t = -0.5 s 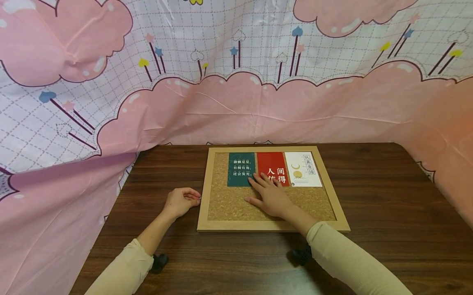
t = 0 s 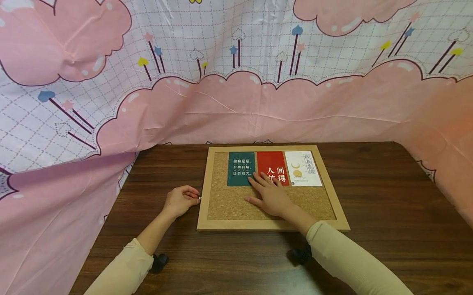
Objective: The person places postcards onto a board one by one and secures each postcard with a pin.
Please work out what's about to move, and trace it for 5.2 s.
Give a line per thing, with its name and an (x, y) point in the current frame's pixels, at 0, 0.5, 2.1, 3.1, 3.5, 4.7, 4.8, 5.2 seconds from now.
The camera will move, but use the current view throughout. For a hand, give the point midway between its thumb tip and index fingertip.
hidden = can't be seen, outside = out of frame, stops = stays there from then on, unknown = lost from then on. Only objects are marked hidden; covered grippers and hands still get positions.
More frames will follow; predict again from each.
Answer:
small silver thumbtack: (200, 198) (199, 198) hidden hidden hidden (210, 185) (210, 185) (212, 180)
left hand: (204, 197) (204, 197) (205, 196) (204, 197) (204, 195) (213, 183) (214, 183) (216, 181)

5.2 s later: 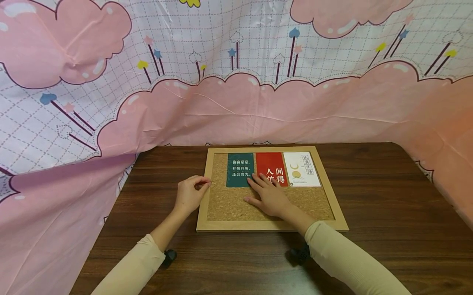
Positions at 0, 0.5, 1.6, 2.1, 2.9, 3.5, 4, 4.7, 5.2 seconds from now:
small silver thumbtack: (211, 181) (214, 181) hidden hidden hidden (230, 181) stops
left hand: (215, 181) (218, 182) (224, 179) (229, 179) (232, 180) stops

